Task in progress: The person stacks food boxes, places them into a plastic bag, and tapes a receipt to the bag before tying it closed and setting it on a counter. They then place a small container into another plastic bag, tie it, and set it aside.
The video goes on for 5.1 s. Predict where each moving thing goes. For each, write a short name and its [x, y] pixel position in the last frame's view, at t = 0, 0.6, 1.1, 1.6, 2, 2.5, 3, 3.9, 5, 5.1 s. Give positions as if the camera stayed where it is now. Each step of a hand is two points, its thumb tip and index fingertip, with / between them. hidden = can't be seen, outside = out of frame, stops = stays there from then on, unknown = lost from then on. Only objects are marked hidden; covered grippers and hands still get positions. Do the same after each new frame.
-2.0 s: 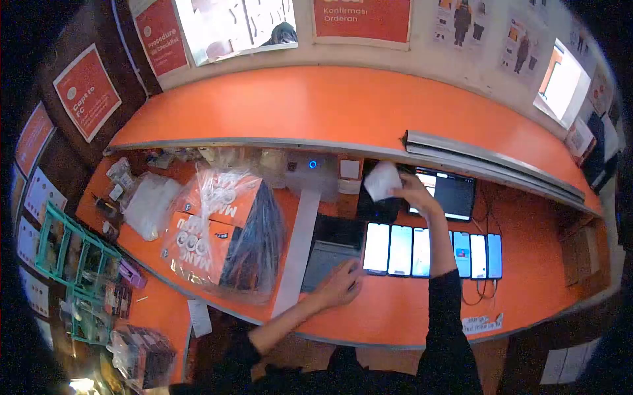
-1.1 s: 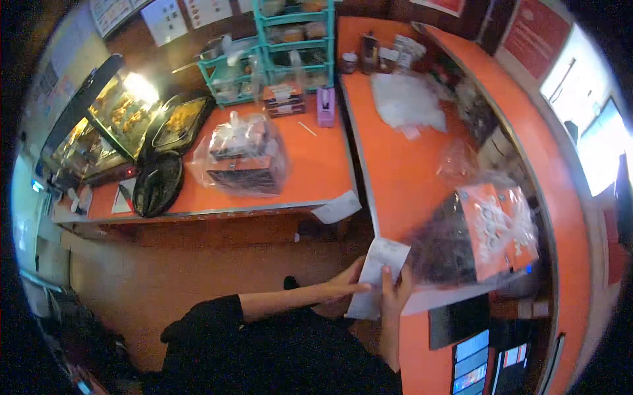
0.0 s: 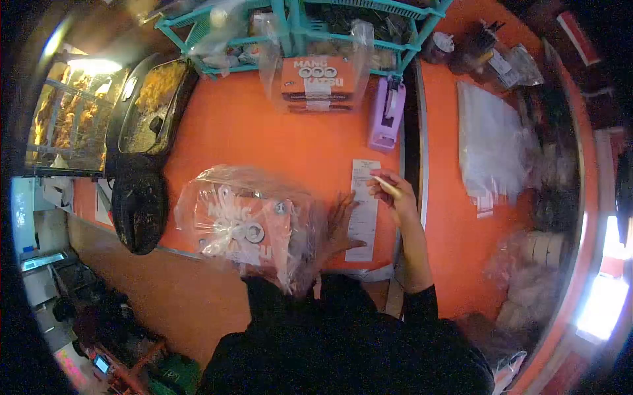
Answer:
white printed receipt: [363, 210] [363, 211] [354, 211] [355, 208] [355, 208] [355, 208] [400, 285] [247, 216] [199, 274] [198, 280]
smaller clear bag of food boxes: [247, 225] [247, 225] [247, 225] [247, 225] [247, 225] [247, 225] [247, 225] [256, 220] [211, 283] [210, 289]
thin white pen: [386, 185] [364, 223] [336, 159] [331, 148] [331, 148] [331, 148] hidden hidden hidden hidden
strip of clear tape: hidden hidden hidden hidden [384, 171] [351, 192] hidden hidden hidden hidden
left hand: [366, 245]/[359, 202] [358, 249]/[355, 206] [361, 252]/[347, 209] [362, 133]/[377, 143] [390, 142]/[386, 145] [336, 188]/[331, 189] [342, 261]/[349, 257] [200, 215]/[193, 197] [122, 246]/[124, 215] [106, 255]/[116, 233]
right hand: [377, 178]/[372, 176] [362, 224]/[364, 226] [340, 170]/[349, 169] [391, 119]/[390, 128] [381, 203]/[383, 206] [370, 189]/[376, 187] [428, 292]/[434, 300] [297, 223]/[318, 218] [308, 298]/[294, 273] [331, 296]/[319, 272]

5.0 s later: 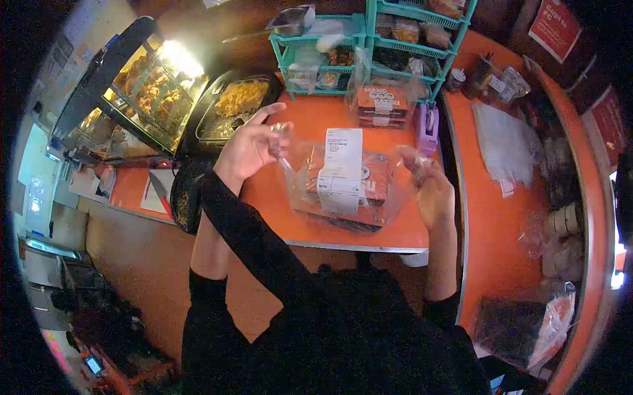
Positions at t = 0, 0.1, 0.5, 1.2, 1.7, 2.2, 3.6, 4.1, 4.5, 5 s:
white printed receipt: [341, 170] [342, 171] [342, 159] [341, 168] [340, 161] [340, 159] [347, 125] [346, 136] [342, 156] [340, 162]
smaller clear bag of food boxes: [343, 186] [345, 187] [352, 179] [339, 183] [343, 169] [343, 171] [365, 135] [366, 143] [351, 158] [341, 173]
white zip tie: hidden hidden hidden hidden hidden hidden hidden hidden [423, 96] [345, 105]
left hand: [274, 138]/[285, 118] [270, 129]/[286, 119] [246, 105]/[254, 115] [284, 199]/[300, 194] [291, 170]/[280, 165] [254, 177]/[271, 172] [328, 118]/[344, 115] [346, 106]/[352, 105] [347, 113]/[354, 109] [325, 127]/[332, 120]
right hand: [427, 169]/[415, 158] [436, 178]/[425, 168] [461, 156]/[451, 153] [377, 222]/[381, 211] [399, 206]/[411, 184] [437, 142]/[430, 141] [453, 73]/[455, 72] [460, 69]/[463, 67] [450, 84]/[450, 82] [358, 99]/[356, 93]

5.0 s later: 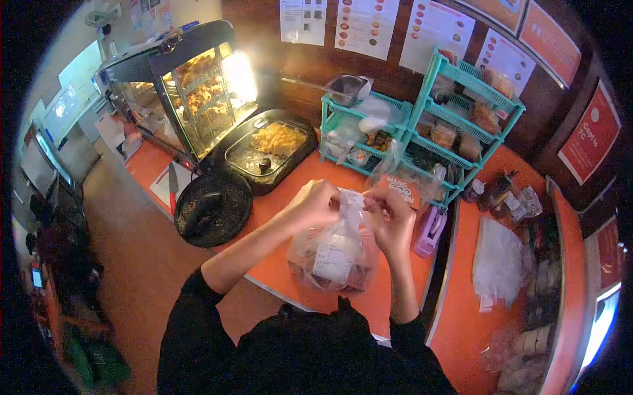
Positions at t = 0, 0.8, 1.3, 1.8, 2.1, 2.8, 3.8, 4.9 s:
white printed receipt: [336, 247] [335, 243] [336, 243] [337, 242] [335, 245] [334, 244] [339, 240] [345, 261]
smaller clear bag of food boxes: [333, 257] [335, 256] [337, 255] [338, 251] [338, 251] [337, 250] [344, 249] [358, 269]
white zip tie: [358, 202] [355, 211] [358, 211] [358, 196] [368, 183] [362, 189] hidden [369, 185]
left hand: [335, 213]/[343, 209] [338, 215]/[342, 210] [337, 214]/[344, 211] [336, 200]/[344, 192] [352, 196]/[352, 191] [351, 195]/[353, 192] [353, 205]/[350, 198] [363, 201]/[371, 202]
right hand: [371, 201]/[371, 195] [369, 224]/[376, 211] [368, 221]/[373, 210] [368, 203]/[371, 196] [365, 198]/[370, 193] [369, 197]/[372, 193] [374, 197]/[376, 187] unknown

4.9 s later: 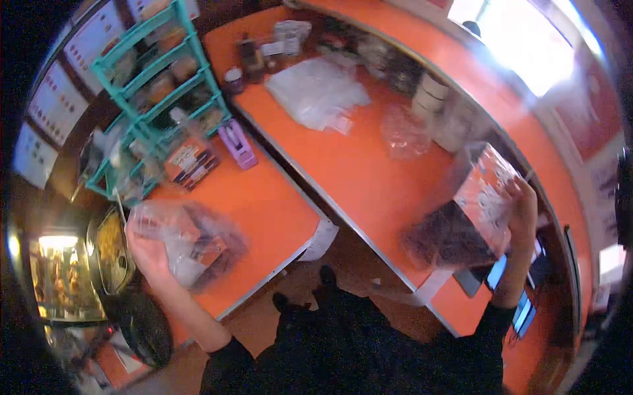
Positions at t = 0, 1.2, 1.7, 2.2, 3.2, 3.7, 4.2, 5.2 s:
white printed receipt: [184, 255] [139, 256] [141, 238] [141, 215] hidden hidden hidden hidden
smaller clear bag of food boxes: [196, 247] [144, 256] [146, 240] [150, 235] [174, 226] [168, 209] [165, 204] [155, 228]
larger clear bag of food boxes: [467, 212] [206, 201] [208, 187] [210, 184] [220, 185] [221, 176] [219, 171] [200, 186]
white zip tie: [121, 207] [123, 212] [105, 215] [97, 208] hidden hidden hidden hidden
left hand: [131, 219]/[136, 211] [129, 241]/[115, 234] [110, 222]/[119, 229] [110, 210]/[124, 212] [206, 161]/[214, 168] [210, 166]/[216, 171] [205, 160]/[215, 179] [184, 147]/[201, 164]
right hand: [518, 181]/[511, 177] [220, 150]/[225, 157] [214, 149]/[220, 157] [211, 149]/[216, 158] [214, 176]/[214, 171] [221, 161]/[225, 157] [225, 74]/[230, 74] [230, 78]/[231, 75]

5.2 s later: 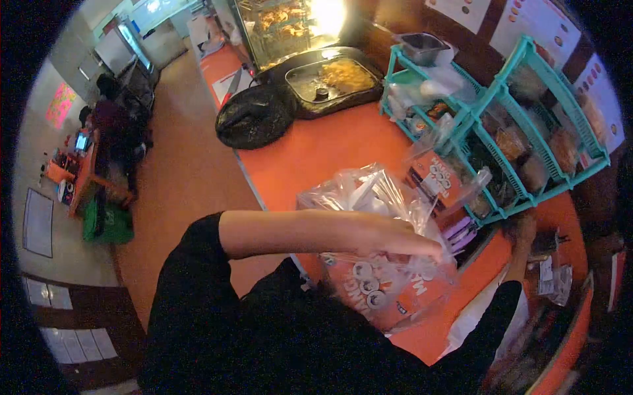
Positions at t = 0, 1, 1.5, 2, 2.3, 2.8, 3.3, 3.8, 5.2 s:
white printed receipt: hidden [343, 202] [338, 179] [338, 168] [335, 168] [340, 168] [371, 199] [360, 238] hidden
smaller clear bag of food boxes: [341, 197] [344, 222] [338, 210] [338, 205] [336, 209] [339, 206] [349, 204] [362, 205] hidden
larger clear bag of food boxes: [388, 272] [376, 277] [381, 261] [382, 261] [386, 263] [369, 237] [402, 275] [382, 310] hidden
white zip tie: hidden hidden hidden hidden hidden hidden [378, 147] [400, 143] hidden
left hand: [436, 257]/[418, 258] [405, 177]/[396, 205] [411, 140]/[396, 198] [412, 144]/[380, 203] [410, 145]/[381, 200] [399, 165]/[382, 197] [371, 193]/[374, 203] [399, 173]/[357, 175] unknown
right hand: [520, 218]/[524, 219] [489, 274]/[475, 282] [416, 275]/[410, 266] [415, 277]/[408, 269] [415, 276]/[406, 271] [403, 209]/[421, 176] [424, 283]/[440, 307] [420, 298]/[429, 296] unknown

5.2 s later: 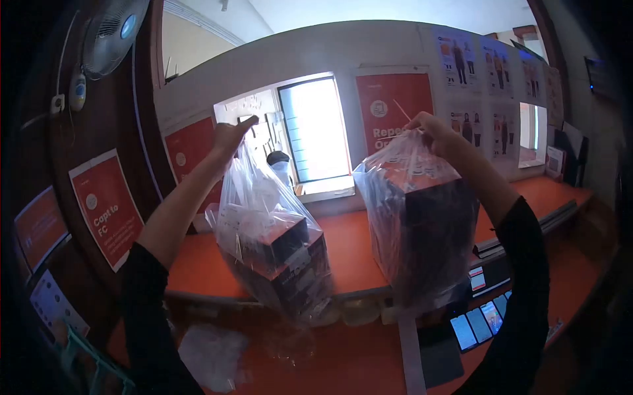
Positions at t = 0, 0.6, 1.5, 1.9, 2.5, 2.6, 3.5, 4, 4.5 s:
smaller clear bag of food boxes: [272, 252] [289, 234] [289, 237] [287, 239] [282, 244] [277, 243] [241, 225] stops
larger clear bag of food boxes: [420, 222] [396, 210] [402, 211] [401, 213] [357, 210] [353, 210] [329, 230] stops
left hand: [253, 118]/[240, 134] [273, 134]/[253, 135] [354, 202]/[364, 195] [314, 277]/[262, 266] [280, 286]/[264, 256] [276, 283]/[264, 256] outside outside unknown
right hand: [406, 125]/[405, 128] [397, 144]/[399, 140] [434, 194]/[419, 196] [425, 205]/[414, 208] [375, 212]/[370, 215] [369, 211]/[365, 214] [404, 244]/[407, 242] [298, 366]/[301, 357] outside

